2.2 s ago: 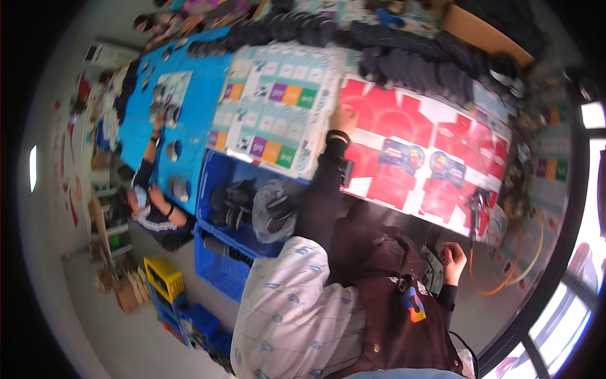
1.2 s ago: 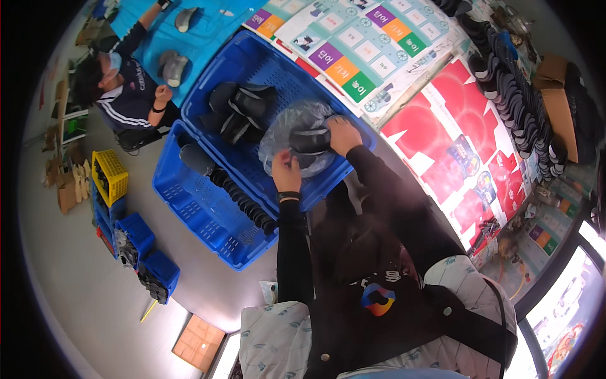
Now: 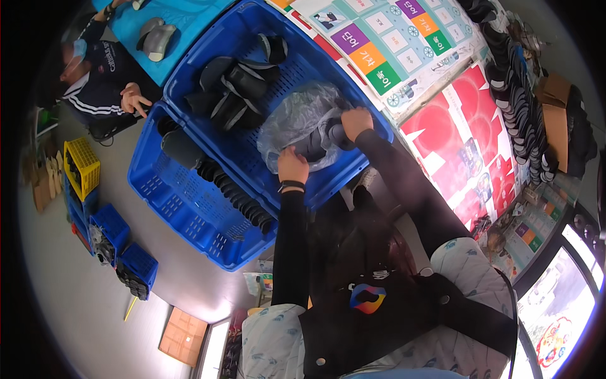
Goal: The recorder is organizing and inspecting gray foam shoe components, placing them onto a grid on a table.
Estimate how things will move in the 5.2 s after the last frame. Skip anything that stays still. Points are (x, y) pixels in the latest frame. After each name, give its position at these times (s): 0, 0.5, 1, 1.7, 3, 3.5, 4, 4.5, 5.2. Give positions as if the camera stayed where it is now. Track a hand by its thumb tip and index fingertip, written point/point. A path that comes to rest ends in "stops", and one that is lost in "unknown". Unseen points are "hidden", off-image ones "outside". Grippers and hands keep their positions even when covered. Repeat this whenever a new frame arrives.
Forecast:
stack of gray foam pieces: (320, 139) (322, 148) (327, 139) (301, 144) (386, 249) (379, 206) (321, 196) (378, 192) (396, 208)
gray foam oval piece: hidden hidden hidden hidden hidden (365, 156) (418, 120) (437, 127) (436, 129)
left hand: (301, 154)/(296, 145) (309, 147)/(299, 138) (328, 141)/(309, 131) (323, 145)/(314, 140) (343, 218)/(347, 196) (329, 169)/(338, 158) (271, 184)/(285, 166) (341, 176)/(334, 164) (366, 173)/(365, 158)
right hand: (349, 118)/(349, 114) (333, 149)/(324, 146) (354, 146)/(352, 143) (412, 163)/(411, 153) (408, 216)/(413, 202) (420, 173)/(420, 174) (442, 136)/(439, 133) (449, 143)/(449, 141) (453, 169)/(448, 163)

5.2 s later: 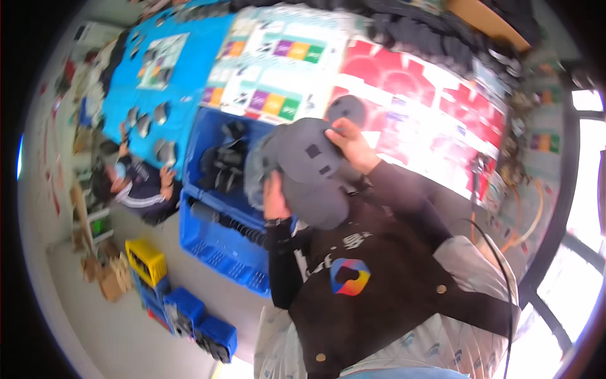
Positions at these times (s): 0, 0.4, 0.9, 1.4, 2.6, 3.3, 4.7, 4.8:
stack of gray foam pieces: (305, 188) (277, 192) (284, 193) (292, 188) (302, 189) (295, 197) (351, 183) (345, 180)
gray foam oval piece: (311, 152) (382, 135) (380, 130) stops
gray foam oval piece: hidden hidden hidden hidden (295, 166) (391, 151) (421, 146) (421, 146)
gray foam oval piece: hidden hidden hidden hidden hidden hidden (378, 153) (394, 155)
left hand: (273, 176)/(278, 168) (249, 190)/(261, 179) (255, 191)/(268, 180) (262, 185)/(272, 175) (284, 180)/(281, 167) (266, 190)/(278, 180) (328, 164)/(327, 154) (323, 166)/(327, 158)
right hand: (325, 135)/(324, 134) (396, 130)/(395, 128) (394, 126)/(399, 121) (390, 135)/(396, 130) (309, 162)/(316, 147) (404, 148)/(401, 142) (389, 152)/(397, 148) (400, 153)/(403, 149)

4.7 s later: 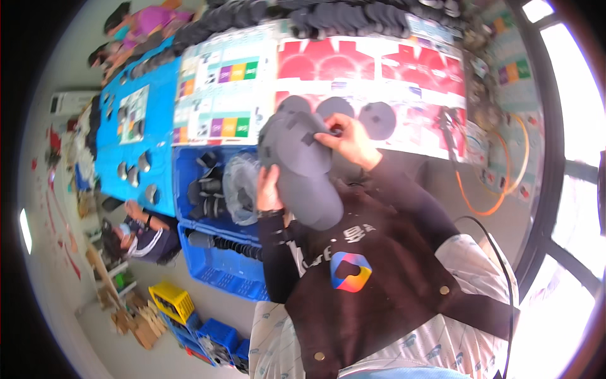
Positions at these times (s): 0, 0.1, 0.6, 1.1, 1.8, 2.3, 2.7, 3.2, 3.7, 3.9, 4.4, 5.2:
stack of gray foam pieces: (301, 178) (294, 177) (277, 179) (289, 180) (293, 182) (287, 173) (251, 192) (238, 192) (223, 207) (230, 201) (234, 199) (244, 167)
gray foam oval piece: (303, 142) (324, 138) (414, 123) (415, 124) (409, 124) stops
gray foam oval piece: hidden hidden hidden hidden hidden hidden (239, 168) (243, 116) (299, 72) (296, 73) stops
metal spray gun with hose: (448, 120) (448, 120) (448, 120) (448, 120) (462, 132) (449, 130) stops
left hand: (272, 167)/(272, 158) (268, 170)/(272, 162) (251, 175)/(261, 164) (262, 176)/(268, 167) (266, 181)/(269, 172) (265, 170)/(264, 156) (236, 192)/(238, 180) (217, 194)/(221, 185) (205, 214)/(214, 202) (208, 208)/(218, 196) (214, 204)/(222, 194) (226, 169)/(228, 161)
right hand: (319, 137)/(328, 131) (332, 134)/(338, 129) (416, 124)/(418, 120) (416, 124)/(424, 118) (457, 144)/(460, 138) (351, 115)/(349, 109) (243, 162)/(253, 148) (258, 103)/(262, 101) (314, 67)/(314, 66) (310, 68)/(309, 67) (308, 71)/(316, 67) (236, 139)/(242, 133)

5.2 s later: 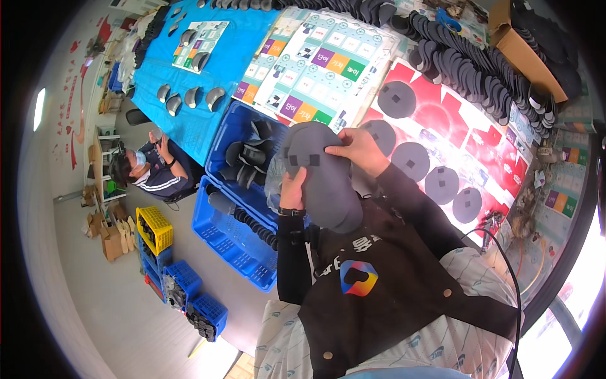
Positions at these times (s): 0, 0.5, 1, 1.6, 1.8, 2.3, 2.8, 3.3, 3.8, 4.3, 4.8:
stack of gray foam pieces: (322, 177) (325, 185) (306, 189) (312, 193) (333, 192) (365, 214) (358, 219) (369, 228) (390, 219) (383, 231) (374, 214)
gray foam oval piece: (317, 152) (342, 136) (431, 123) (425, 124) (432, 124) stops
gray foam oval piece: hidden hidden hidden hidden hidden (375, 188) (452, 150) (453, 145) (464, 148) stops
gray foam oval piece: hidden hidden hidden hidden hidden hidden hidden hidden (400, 190) (414, 180) (467, 152)
left hand: (301, 168)/(305, 159) (296, 168)/(304, 165) (281, 178)/(296, 172) (290, 184)/(302, 177) (312, 178)/(318, 175) (356, 203)/(361, 194) (345, 208)/(347, 199) (352, 221)/(353, 209) (384, 208)/(384, 193) (383, 206)/(385, 194) (362, 208)/(360, 194)
right hand: (330, 148)/(336, 144) (365, 127)/(368, 127) (446, 124)/(445, 123) (435, 123)/(446, 118) (389, 145)/(387, 130) (392, 179)/(402, 176) (464, 152)/(466, 151) (469, 145)/(476, 142) (416, 190)/(415, 183) (441, 173)/(440, 177) (483, 159)/(478, 155)

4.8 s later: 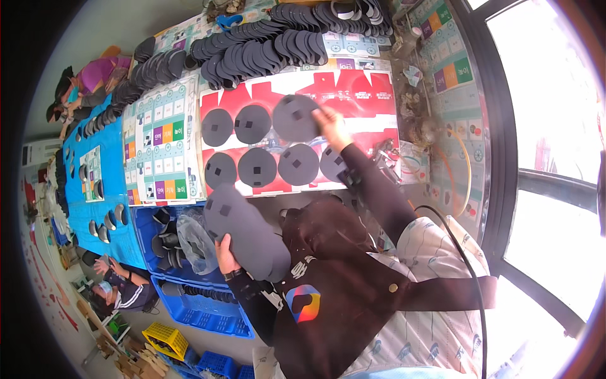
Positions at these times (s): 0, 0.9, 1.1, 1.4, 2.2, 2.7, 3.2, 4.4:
stack of gray foam pieces: (246, 232) (249, 237) (271, 216) (266, 221) (198, 258) (192, 252) (204, 238) (204, 238)
gray foam oval piece: (297, 117) (335, 118) (341, 115) stops
gray foam oval piece: hidden hidden (259, 184) (290, 141) (372, 92) stops
dark gray foam piece: hidden hidden hidden hidden hidden (255, 192) (255, 192) (262, 237)
left hand: (227, 236)/(223, 225) (231, 235)/(231, 223) (250, 211)/(246, 198) (248, 213)/(247, 202) (214, 273)/(186, 262) (178, 266)/(179, 258) (239, 266)/(237, 264) (272, 267)/(274, 264)
right hand: (314, 111)/(310, 111) (340, 110)/(350, 104) (285, 167)/(280, 151) (303, 129)/(310, 121) (396, 96)/(401, 99) (285, 208)/(283, 206) (278, 202)/(279, 198) (280, 233)/(278, 229)

